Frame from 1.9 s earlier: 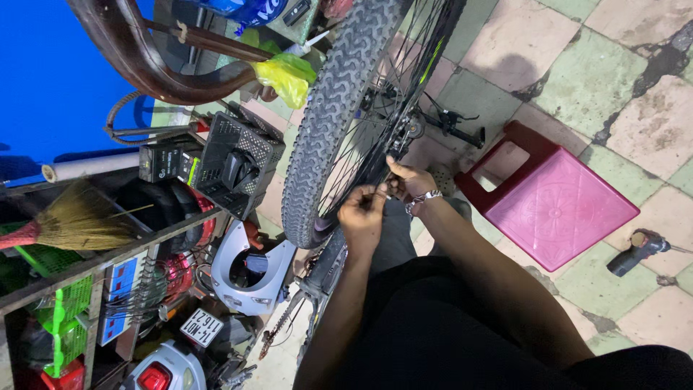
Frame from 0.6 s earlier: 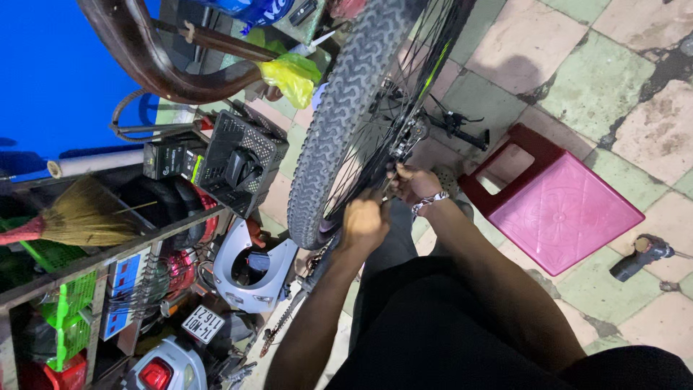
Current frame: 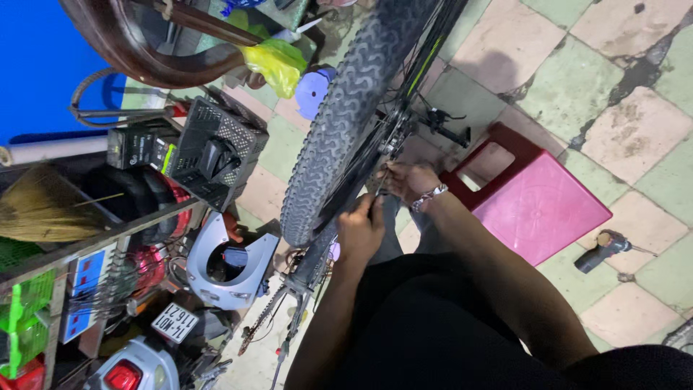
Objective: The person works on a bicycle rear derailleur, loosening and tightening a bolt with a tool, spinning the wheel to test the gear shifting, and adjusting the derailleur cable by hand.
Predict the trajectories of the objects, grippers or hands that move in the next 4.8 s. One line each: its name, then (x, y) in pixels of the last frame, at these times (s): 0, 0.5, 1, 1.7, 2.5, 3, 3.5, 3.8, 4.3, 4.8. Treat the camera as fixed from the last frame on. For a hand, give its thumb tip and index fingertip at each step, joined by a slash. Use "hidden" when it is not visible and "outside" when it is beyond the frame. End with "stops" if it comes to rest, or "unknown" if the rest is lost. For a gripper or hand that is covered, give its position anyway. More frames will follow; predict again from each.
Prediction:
silver hex key tool: (380, 184) (382, 182) (402, 181) (426, 159) (454, 133) (450, 140) (445, 147) (447, 152) (450, 162) (442, 159)
left hand: (382, 199)/(377, 197) (379, 194)/(376, 190) (373, 196)/(374, 193) (384, 159)/(395, 159) (376, 150)/(386, 145) (378, 147)/(387, 141) (379, 148)/(389, 142) (377, 150)/(387, 144) (384, 191)/(393, 187) (374, 192)/(375, 189)
right hand: (393, 164)/(386, 167) (393, 165)/(384, 170) (411, 177)/(406, 179) (403, 165)/(404, 153) (419, 169)/(436, 170) (410, 171)/(422, 169) (397, 172)/(402, 168) (403, 175)/(405, 167) (394, 178)/(403, 171) (381, 181)/(396, 175)

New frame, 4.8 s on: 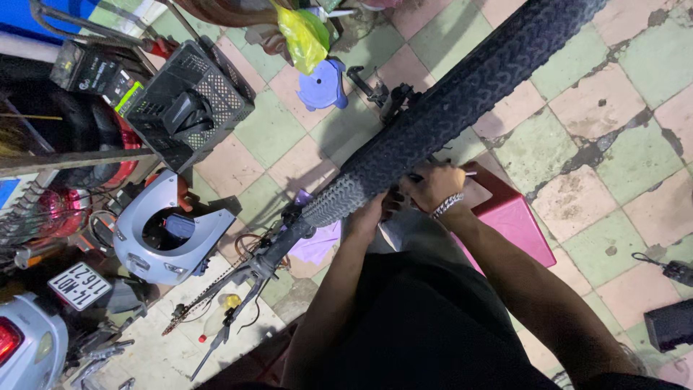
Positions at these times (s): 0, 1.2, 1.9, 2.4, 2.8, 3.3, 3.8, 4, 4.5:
silver hex key tool: (468, 174) (385, 179) (396, 169) (396, 171) (393, 172) (388, 175) (377, 182) stops
left hand: (383, 190)/(380, 188) (364, 193)/(363, 191) (373, 195)/(370, 193) (377, 197)/(380, 198) (377, 194)/(378, 197) (373, 191)/(373, 200) (374, 190)/(379, 199) (374, 188)/(379, 196) (375, 183)/(378, 193)
right hand: (403, 180)/(417, 178) (396, 168)/(393, 170) (388, 178)/(388, 178) (386, 178)/(386, 179) (384, 175)/(383, 175) (379, 178)/(384, 181) (382, 171)/(381, 177) stops

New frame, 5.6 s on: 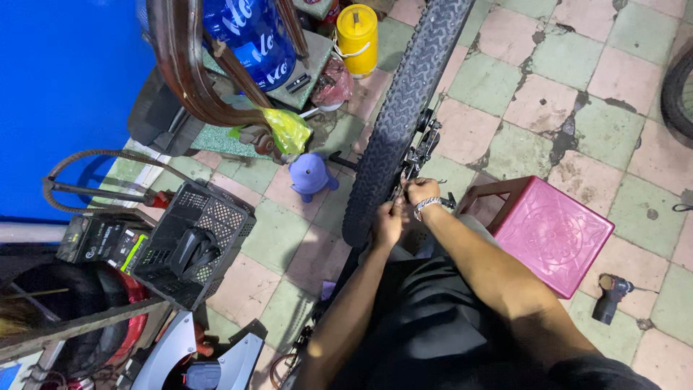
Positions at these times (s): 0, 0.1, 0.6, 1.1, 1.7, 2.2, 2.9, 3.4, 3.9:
silver hex key tool: (400, 190) (401, 193) (402, 196) (402, 190) (400, 205) (418, 225) (417, 227) (415, 230) (418, 234)
bicycle wheel with knobby tire: (403, 114) (403, 114) (403, 114) (403, 114) (403, 114) (428, 79) (423, 105) stops
left hand: (402, 199)/(403, 202) (394, 198)/(406, 205) (399, 202)/(402, 203) (400, 200)/(399, 198) (420, 220)/(413, 217) (399, 167)/(366, 140) (363, 263)/(350, 260) (363, 266)/(352, 264) (369, 267)/(358, 266)
right hand: (404, 178)/(405, 188) (404, 181)/(407, 189) (407, 182)/(406, 189) (405, 184)/(402, 185) (402, 210)/(405, 209) (411, 234)/(418, 240) (412, 231)/(411, 237) (410, 234)/(411, 241) (413, 238)/(414, 245)

